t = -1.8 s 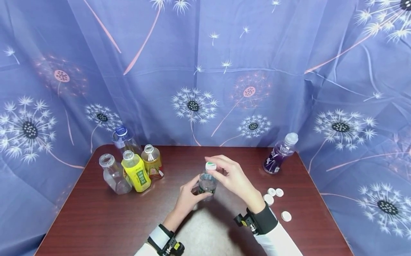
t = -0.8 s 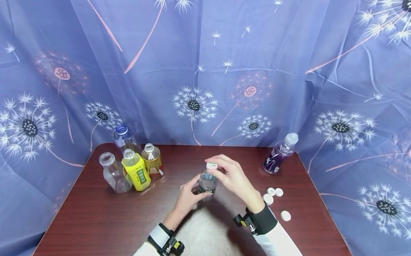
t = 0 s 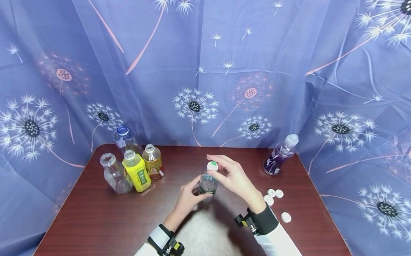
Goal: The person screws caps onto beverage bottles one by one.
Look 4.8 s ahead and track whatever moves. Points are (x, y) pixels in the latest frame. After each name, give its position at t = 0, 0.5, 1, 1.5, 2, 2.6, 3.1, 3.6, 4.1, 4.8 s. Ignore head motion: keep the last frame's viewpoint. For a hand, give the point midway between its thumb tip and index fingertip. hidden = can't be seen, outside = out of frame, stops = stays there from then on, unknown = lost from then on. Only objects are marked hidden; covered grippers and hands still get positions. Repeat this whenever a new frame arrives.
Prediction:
clear water bottle with green label: (208, 183) (208, 183) (209, 182) (210, 182) (235, 174) (262, 163) (267, 160) stops
white cap with green logo: (213, 166) (213, 165) (212, 166) (214, 168) (242, 157) (272, 146) (279, 143) stops
left hand: (211, 184) (211, 184) (211, 184) (209, 184) (203, 185) (199, 183) (199, 183) (199, 185) (199, 187) (198, 192)
right hand: (210, 165) (209, 165) (214, 174) (215, 180) (242, 169) (269, 161) (275, 157) (276, 158) (255, 168) (219, 189)

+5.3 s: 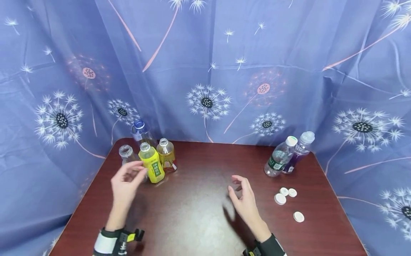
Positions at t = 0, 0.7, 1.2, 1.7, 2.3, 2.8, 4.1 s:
clear wide-mouth plastic bottle: (130, 159) (133, 166) (133, 170) (140, 182) (157, 186) (178, 182) (215, 178)
left hand: (146, 167) (129, 160) (132, 166) (140, 180) (157, 184) (178, 180) (217, 175)
right hand: (233, 183) (243, 180) (245, 181) (242, 181) (244, 183) (245, 185) (248, 187)

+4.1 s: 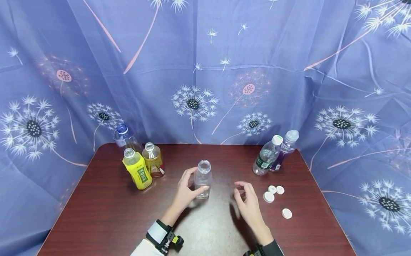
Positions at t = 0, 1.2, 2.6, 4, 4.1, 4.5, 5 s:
wide white bottle cap: (268, 197) (269, 196) (251, 173) (206, 166) stops
right hand: (237, 188) (270, 194) (252, 172) (205, 166) stops

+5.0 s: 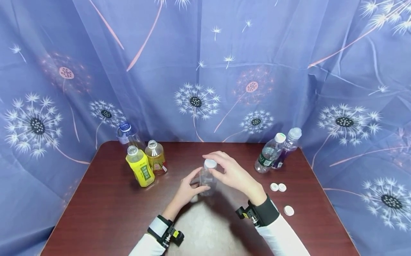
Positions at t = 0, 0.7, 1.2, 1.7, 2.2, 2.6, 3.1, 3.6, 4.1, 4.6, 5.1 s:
clear wide-mouth plastic bottle: (207, 179) (208, 179) (208, 179) (208, 179) (208, 179) (208, 179) (208, 179) (209, 179) (211, 178) (228, 171) (244, 163)
wide white bottle cap: (210, 164) (210, 163) (210, 163) (211, 163) (210, 163) (211, 163) (211, 164) (211, 164) (213, 164) (234, 155) (251, 148)
right hand: (208, 164) (207, 164) (208, 164) (209, 164) (208, 164) (208, 163) (209, 164) (212, 170) (214, 174) (233, 166) (251, 159)

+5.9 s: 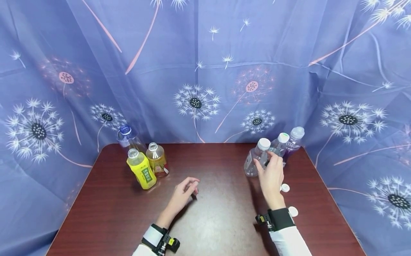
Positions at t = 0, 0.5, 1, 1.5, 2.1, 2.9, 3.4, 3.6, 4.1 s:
yellow-labeled drink bottle: (141, 170) (141, 170) (141, 170) (141, 170) (140, 171) (156, 182) (176, 183) (184, 183) (203, 185)
left hand: (200, 183) (198, 183) (167, 173) (127, 164) (137, 165) (154, 176) (175, 179) (184, 181) (203, 183)
right hand: (264, 156) (264, 158) (264, 161) (246, 169) (232, 178) (234, 178) (234, 181) (235, 182) (236, 184)

